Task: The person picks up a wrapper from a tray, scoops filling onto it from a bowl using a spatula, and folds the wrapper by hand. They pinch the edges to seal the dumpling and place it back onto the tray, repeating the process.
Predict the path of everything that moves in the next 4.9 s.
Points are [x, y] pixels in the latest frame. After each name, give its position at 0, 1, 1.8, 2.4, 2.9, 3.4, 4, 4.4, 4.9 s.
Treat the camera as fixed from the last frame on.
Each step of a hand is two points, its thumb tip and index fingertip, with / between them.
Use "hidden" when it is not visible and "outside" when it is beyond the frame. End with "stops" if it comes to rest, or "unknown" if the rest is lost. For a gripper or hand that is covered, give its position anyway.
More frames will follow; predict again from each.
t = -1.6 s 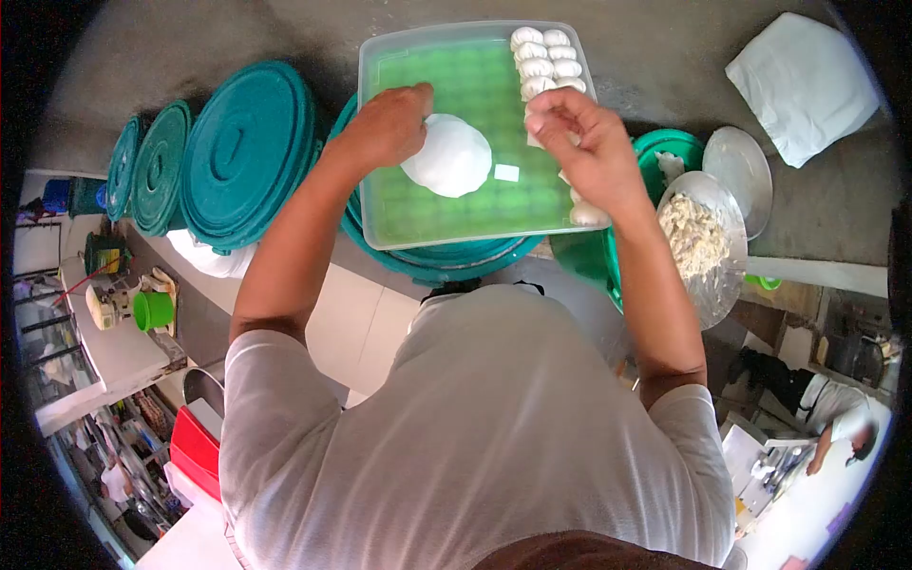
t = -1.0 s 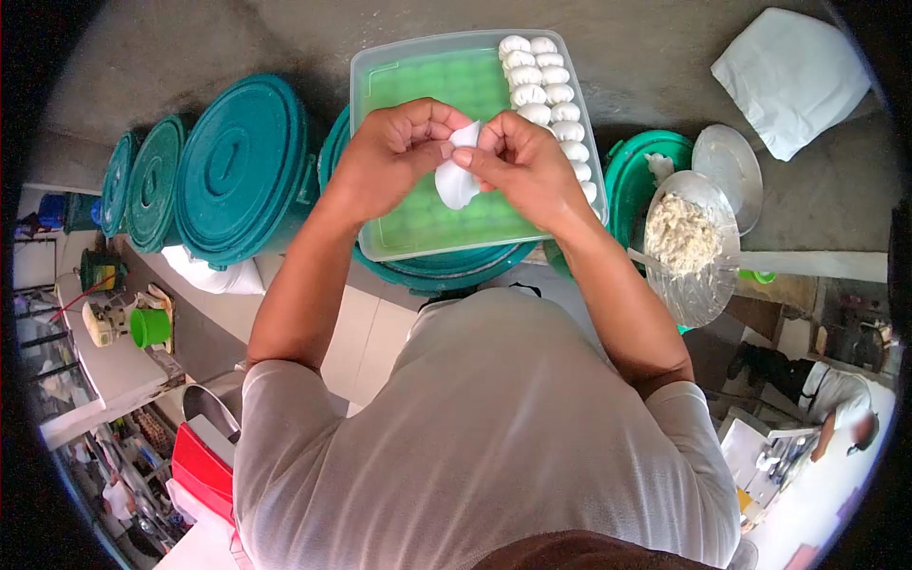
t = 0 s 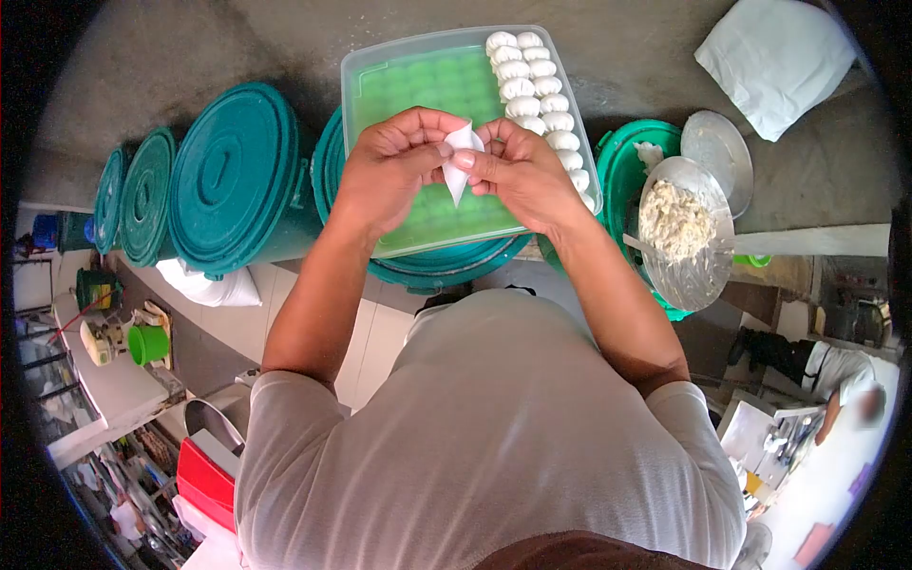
round white dumpling wrapper: [460, 160] [669, 191] [676, 342] [686, 343] [673, 333] [671, 320] [675, 327] [681, 326] [684, 324]
round white dumpling wrapper: [457, 165] [437, 159] stops
flat metal spatula: [643, 247] [643, 247] [672, 249] [687, 251] [668, 263] [684, 283] [703, 323] stops
left hand: [444, 145]/[458, 126] [412, 146]/[419, 120] [664, 264]/[665, 256] [665, 251]/[674, 243] [652, 254]/[653, 250] [669, 266]/[672, 261] [683, 314]/[696, 312] [685, 318]/[695, 320] [691, 309]/[702, 312]
right hand: [463, 156]/[465, 145] [710, 196]/[688, 165] [703, 337]/[694, 330] [716, 346]/[708, 336] [718, 333]/[702, 323] [712, 319]/[699, 308] [722, 327]/[706, 312] [728, 332]/[713, 317] [731, 327]/[715, 315]

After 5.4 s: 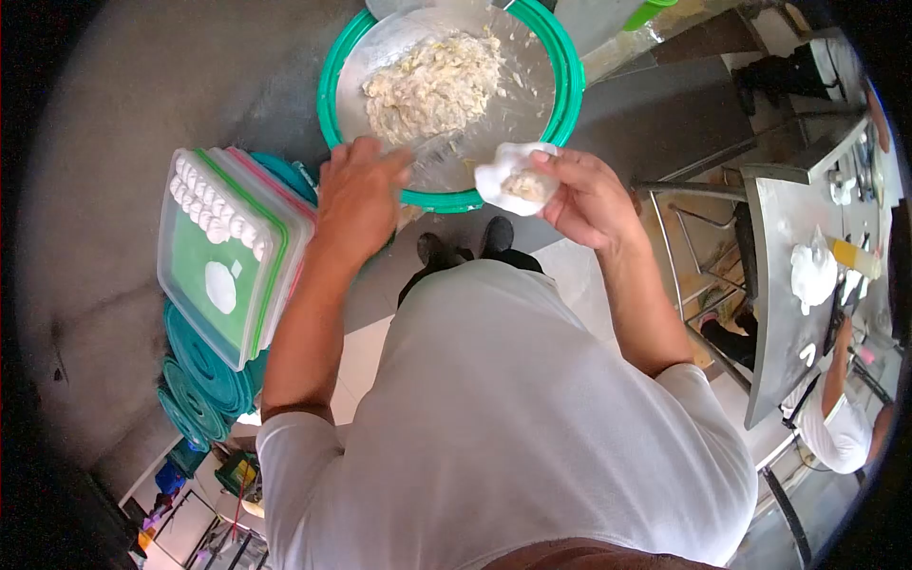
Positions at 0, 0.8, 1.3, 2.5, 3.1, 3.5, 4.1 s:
round white dumpling wrapper: [517, 180] [410, 201] [405, 201] [363, 246] [268, 300] [224, 318] [212, 331]
flat metal spatula: [425, 148] [368, 184] stops
left hand: [395, 166]/[401, 143] [454, 224]/[426, 159] [442, 217]/[417, 166] [399, 255]/[364, 206] [284, 315]/[262, 288] [222, 325]/[208, 306] [208, 329]/[197, 316]
right hand: [542, 144]/[516, 145] [459, 221]/[451, 128] [472, 202]/[463, 168] [418, 242]/[398, 222] [294, 304]/[276, 290] [244, 319]/[227, 307] [218, 328]/[206, 315]

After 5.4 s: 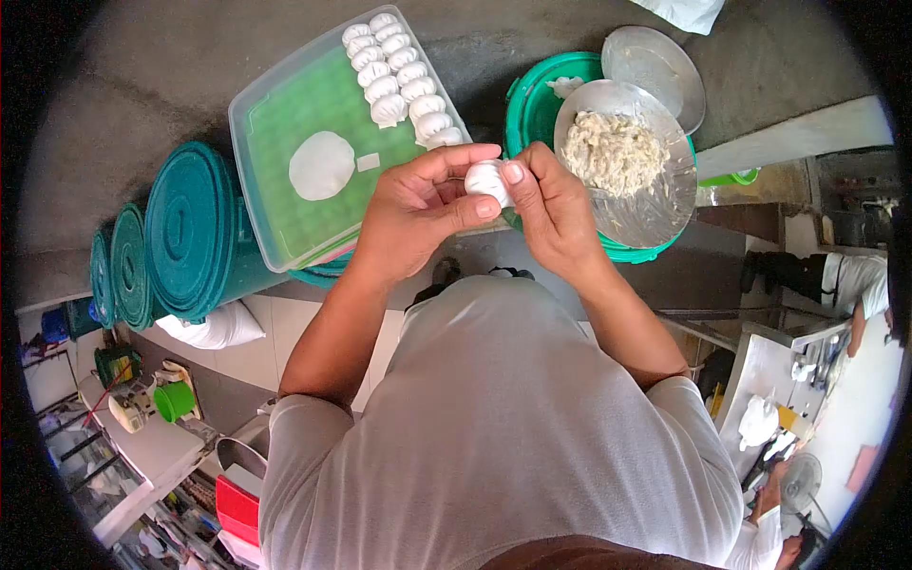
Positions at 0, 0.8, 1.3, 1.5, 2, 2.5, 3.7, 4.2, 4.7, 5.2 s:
round white dumpling wrapper: [487, 182] [326, 161] [360, 140] [389, 126] [397, 126] [392, 122] [398, 129] stops
round white dumpling wrapper: [322, 165] [322, 165] [322, 165] [322, 165] [322, 165] [322, 165] [452, 176] [628, 280] stops
flat metal spatula: [560, 191] [560, 191] [560, 191] [560, 191] [560, 191] [560, 191] hidden hidden [611, 169] [608, 173]
left hand: [493, 199]/[495, 151] [327, 170]/[316, 140] [354, 148]/[349, 121] [385, 132]/[390, 106] [395, 135]/[389, 103] [398, 125]/[367, 109] [437, 184]/[444, 171] [568, 197]/[576, 188] [574, 171]/[589, 163] [570, 183]/[584, 173]
right hand: [507, 166]/[513, 183] [393, 120]/[370, 40] [408, 97]/[396, 37] [413, 97]/[411, 37] [418, 94]/[426, 36] [413, 101]/[424, 39] [471, 112]/[423, 135] [654, 275]/[637, 268] [679, 276]/[659, 268] [674, 272]/[654, 266]

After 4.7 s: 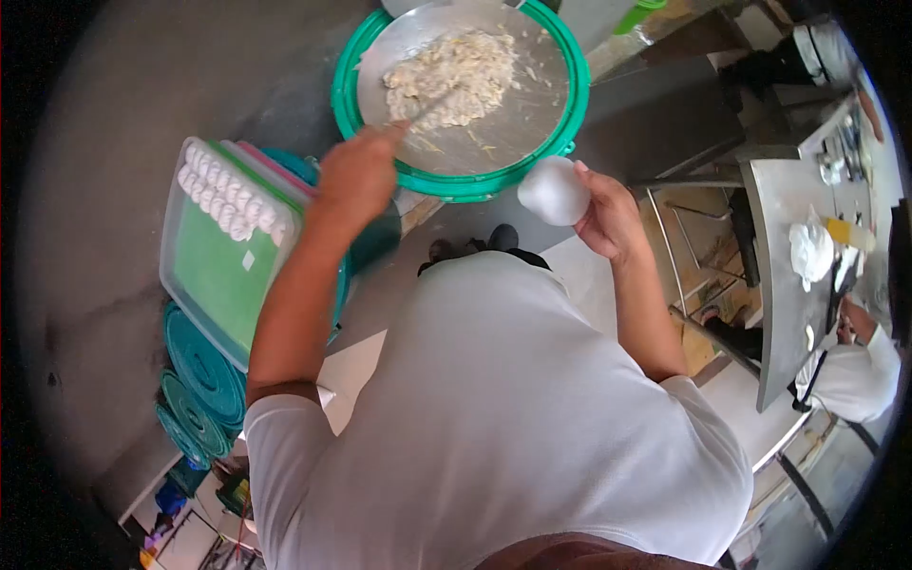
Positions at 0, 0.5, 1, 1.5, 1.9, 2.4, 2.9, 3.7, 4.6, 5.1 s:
round white dumpling wrapper: [553, 191] [549, 190] [542, 180] [552, 171] [556, 174] [549, 169] [543, 171] [467, 163] [318, 298] [298, 331]
flat metal spatula: [432, 107] [432, 113] [485, 159] [513, 181] [499, 192] [507, 182] [492, 172] [382, 168] stops
left hand: [378, 148]/[399, 124] [386, 160]/[401, 136] [434, 189]/[451, 176] [449, 197]/[479, 174] [427, 209]/[459, 186] [442, 196]/[472, 177] [435, 184]/[465, 171] [427, 170]/[445, 153] [311, 344]/[298, 288] [297, 365]/[264, 328]
right hand: [582, 161]/[556, 166] [576, 159]/[550, 167] [577, 148]/[548, 148] [588, 146]/[558, 145] [598, 148]/[565, 144] [598, 140]/[556, 135] [577, 145]/[553, 146] [493, 202]/[477, 139] [330, 320]/[320, 303] [288, 350]/[273, 340]

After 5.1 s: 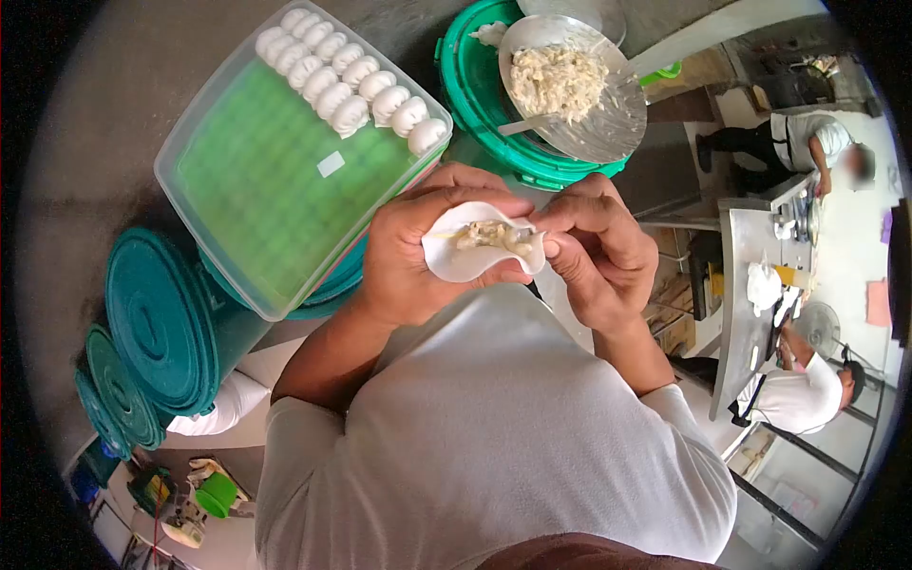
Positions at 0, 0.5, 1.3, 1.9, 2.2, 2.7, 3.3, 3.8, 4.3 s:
round white dumpling wrapper: [483, 241] [541, 240] [602, 218] [599, 217] [603, 218] [606, 215] [611, 214] [595, 188] [618, 167]
left hand: [526, 270]/[520, 207] [576, 262]/[572, 208] [608, 242]/[614, 193] [610, 231]/[610, 198] [603, 225]/[600, 195] [608, 223]/[605, 200] [600, 206]/[603, 186] [577, 163]/[591, 152] [623, 175]/[617, 141]
right hand: [547, 241]/[546, 220] [597, 242]/[598, 222] [625, 225]/[632, 207] [619, 224]/[630, 206] [621, 223]/[631, 203] [617, 225]/[627, 205] [617, 215]/[622, 195] [619, 196]/[621, 171] [632, 156]/[624, 171]

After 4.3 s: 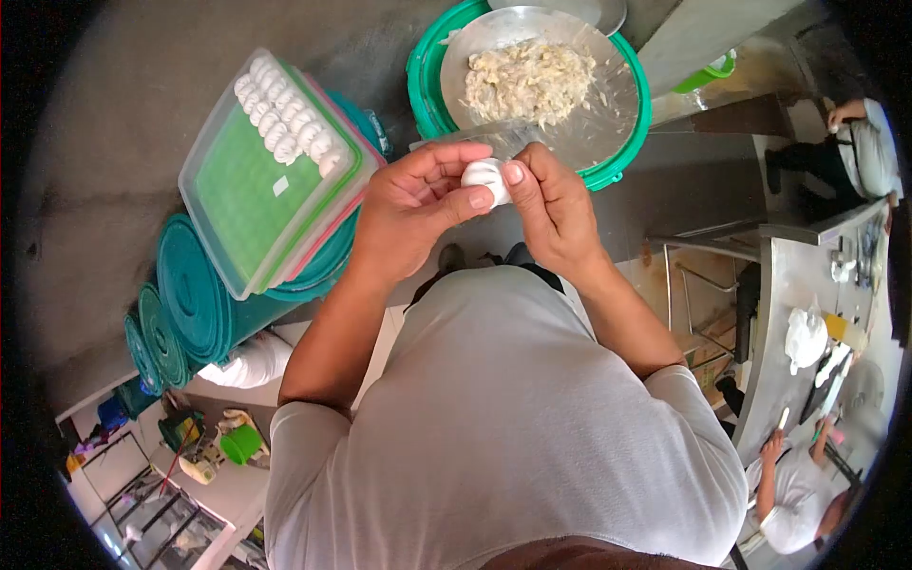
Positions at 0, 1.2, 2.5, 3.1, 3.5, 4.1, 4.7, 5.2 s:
round white dumpling wrapper: [486, 182] [291, 179] [239, 207] [286, 166] [293, 159] stops
left hand: [484, 192]/[487, 149] [278, 190]/[269, 159] [239, 212]/[227, 196] [284, 170]/[277, 148] [297, 164]/[263, 150] [274, 184]/[249, 158] [192, 228]/[183, 226] [201, 222]/[192, 223]
right hand: [504, 167]/[514, 184] [292, 159]/[308, 175] [291, 157]/[243, 118] [299, 131]/[276, 88] [290, 131]/[287, 77] [298, 131]/[286, 63] [309, 99]/[329, 68] [367, 127]/[371, 134]

